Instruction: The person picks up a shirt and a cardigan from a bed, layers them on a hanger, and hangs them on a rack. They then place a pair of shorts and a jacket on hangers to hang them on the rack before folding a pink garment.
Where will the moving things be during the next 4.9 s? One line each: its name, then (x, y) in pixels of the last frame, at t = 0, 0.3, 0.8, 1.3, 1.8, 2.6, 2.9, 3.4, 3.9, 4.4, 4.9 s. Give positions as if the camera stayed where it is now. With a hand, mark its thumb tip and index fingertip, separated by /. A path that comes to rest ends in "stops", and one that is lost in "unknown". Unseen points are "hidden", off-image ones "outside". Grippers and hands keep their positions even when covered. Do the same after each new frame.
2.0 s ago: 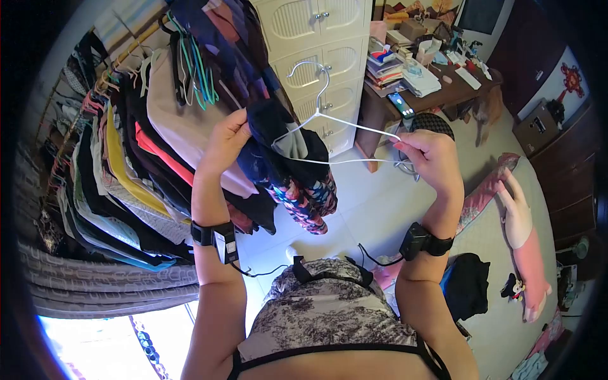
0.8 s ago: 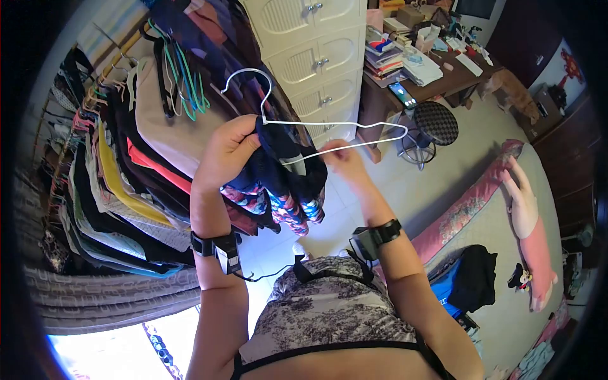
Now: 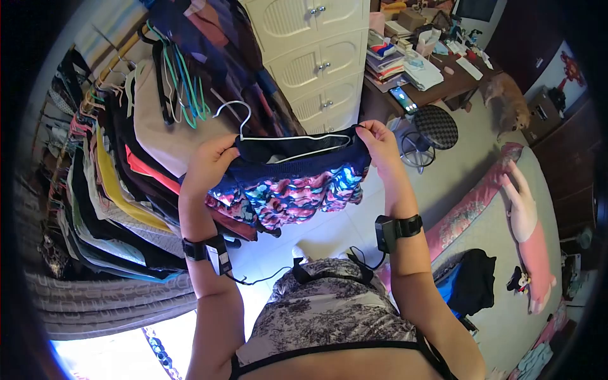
navy floral top: (290, 180) (285, 179) (269, 184) (296, 182) (307, 177) (325, 181) (321, 184) (290, 182) (226, 218) (307, 226) (403, 275)
white wire hanger: (266, 142) (261, 138) (255, 139) (290, 111) (336, 111) (319, 113) (306, 121) (274, 114) (186, 144) (236, 137) (418, 187)
left hand: (237, 151)/(243, 142) (240, 144)/(246, 133) (238, 142)/(240, 132) (217, 144)/(220, 138) (179, 131)/(189, 131) (235, 130)/(224, 112) (256, 140)/(252, 133) (224, 132)/(220, 128) (127, 168)/(133, 134) (184, 142)/(176, 113) (363, 136)/(368, 123)
right hand: (355, 128)/(356, 128) (339, 133)/(340, 124) (309, 145)/(317, 141) (357, 118)/(359, 119) (390, 136)/(391, 134) (387, 129)/(390, 129) (377, 129)/(380, 132) (367, 156)/(366, 145) (292, 212)/(282, 188) (369, 231)/(351, 205) (455, 306)/(454, 289)

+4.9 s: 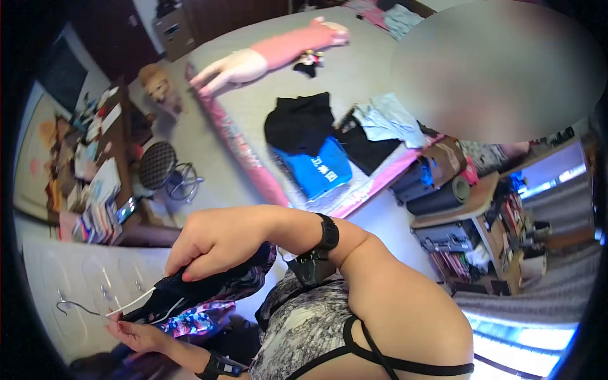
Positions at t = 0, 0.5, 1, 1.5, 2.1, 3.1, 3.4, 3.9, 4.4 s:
navy floral top: (209, 294) (217, 234) (336, 240) (431, 168) (442, 130) (436, 128) (436, 131) (437, 126) (434, 122)
white wire hanger: (122, 311) (167, 240) (301, 233) (422, 154) (438, 132) (437, 130) (435, 131) (438, 126) (435, 125)
light blue embroidered jacket: (385, 125) (385, 125) (385, 125) (385, 125) (385, 125) (385, 125) (392, 119) (398, 103) (405, 91)
left hand: (118, 323)/(112, 312) (143, 265)/(142, 257) (255, 246)/(255, 240) (383, 132)/(375, 130) (407, 120)/(400, 110) (389, 127)/(381, 126) (395, 127)/(392, 113) (380, 94)/(379, 92) (385, 69)/(388, 62)
right hand: (191, 282)/(178, 280) (280, 205)/(260, 202) (383, 222)/(378, 216) (456, 157)/(450, 155) (465, 141)/(463, 141) (460, 135)/(459, 136) (460, 137)/(459, 137) (461, 131)/(460, 132) (459, 129)/(456, 128)

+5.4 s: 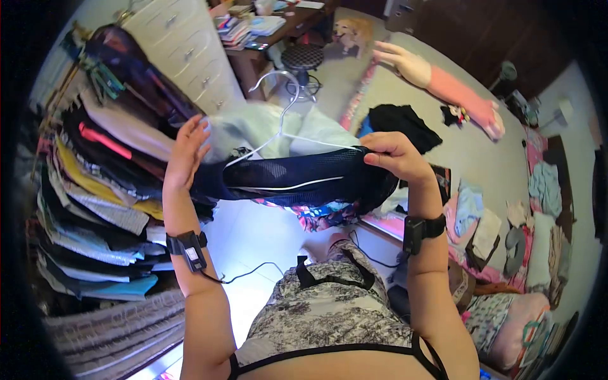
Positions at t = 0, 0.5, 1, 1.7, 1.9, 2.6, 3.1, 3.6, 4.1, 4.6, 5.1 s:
navy floral top: (299, 185) (216, 198) (202, 98) (189, 117) (182, 129) (176, 95) (177, 82) (184, 84) (163, 98) (165, 108) (163, 98)
white wire hanger: (283, 142) (179, 173) (175, 103) (179, 123) (172, 131) (178, 79) (173, 58) (184, 63) (163, 90) (166, 86) (169, 58)
light blue embroidered jacket: (275, 136) (221, 140) (205, 88) (182, 74) (180, 67) (167, 78) (192, 63) (197, 63) (184, 77) (177, 88) (120, 119)
left hand: (199, 128)/(200, 119) (183, 193)/(201, 181) (198, 96)/(205, 81) (161, 48)/(169, 43) (153, 40)/(161, 35) (133, 66)/(138, 64) (168, 85)/(173, 86) (185, 83)/(188, 58) (175, 97)/(185, 85) (167, 102)/(169, 94) (113, 117)/(103, 114)
right hand: (364, 161)/(362, 154) (240, 129)/(237, 122) (224, 66)/(223, 63) (221, 110)/(218, 108) (211, 120)/(211, 118) (218, 63)/(215, 60) (214, 39)/(211, 37) (216, 38)/(214, 37) (190, 48)/(189, 52) (191, 55)/(191, 57) (197, 41)/(207, 40)

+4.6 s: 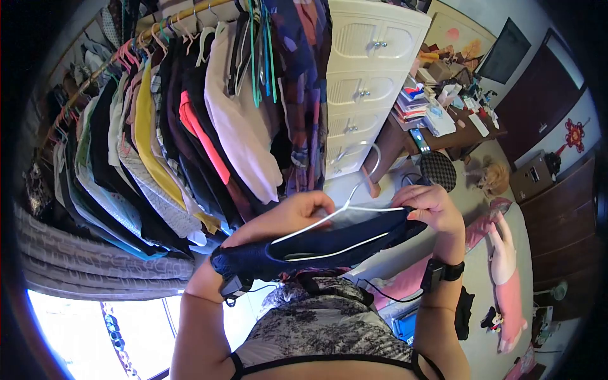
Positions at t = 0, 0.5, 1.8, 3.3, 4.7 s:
navy floral top: (323, 249) (332, 217) (287, 144) (266, 121) (254, 131)
white wire hanger: (345, 212) (375, 161) (225, 31) (214, 31) (250, 59)
light blue embroidered jacket: (351, 217) (245, 156) (250, 198) (246, 205) (299, 200)
black plastic hanger: (237, 55) (237, 55) hidden hidden (423, 122)
left hand: (328, 226)/(336, 211) (238, 152)/(225, 125) (260, 139)/(250, 121) (251, 164)/(240, 141) (312, 175)/(316, 146)
right hand: (407, 219)/(402, 210) (428, 208)/(434, 213) (245, 74)/(252, 70) (225, 46)/(233, 49) (392, 185)/(394, 180)

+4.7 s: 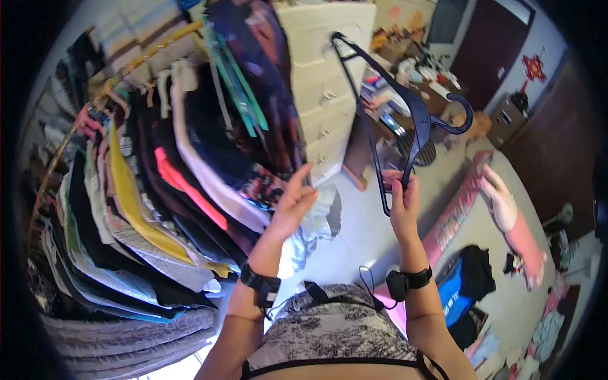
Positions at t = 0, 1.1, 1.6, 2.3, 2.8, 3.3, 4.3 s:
light blue embroidered jacket: (312, 223) (402, 204) (397, 199) (392, 202) (384, 219) (378, 228) (397, 217)
black plastic hanger: (407, 114) (431, 144) (427, 143) (428, 137) (388, 152) (372, 156) (455, 119)
left hand: (317, 196)/(311, 166) (381, 179)/(377, 168) (410, 208)/(407, 211) (393, 208)/(392, 210) (394, 205)/(391, 208) (390, 206)/(386, 208) (374, 212)/(372, 213)
right hand: (394, 181)/(394, 175) (421, 191)/(426, 186) (415, 192)/(427, 187) (420, 190)/(434, 194) (406, 210)/(407, 197) (394, 200)/(397, 201) (442, 169)/(440, 169)

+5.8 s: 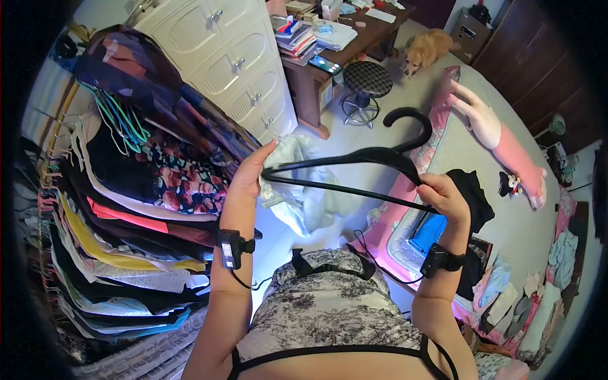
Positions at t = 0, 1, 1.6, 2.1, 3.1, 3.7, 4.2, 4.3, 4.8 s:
light blue embroidered jacket: (302, 185) (300, 184) (283, 190) (312, 168) (286, 152) (286, 108) (363, 90) (370, 97) (331, 164)
black plastic hanger: (371, 166) (310, 153) (294, 134) (275, 143) (267, 79) outside (464, 12) (462, 25) (413, 119)
left hand: (273, 143)/(286, 143) (283, 157)/(281, 143) (263, 147)/(265, 133) (236, 156)/(238, 141) (205, 160)/(196, 152) (313, 190)/(303, 173) (291, 169)/(299, 164) (280, 172)/(290, 166) (238, 179)/(248, 163)
right hand: (418, 187)/(411, 191) (349, 173)/(343, 165) (327, 188)/(324, 177) (389, 118)/(385, 116) (334, 112)/(359, 109) (407, 58)/(403, 58) (484, 75)/(473, 74) (480, 84)/(469, 83) (416, 144)/(418, 151)

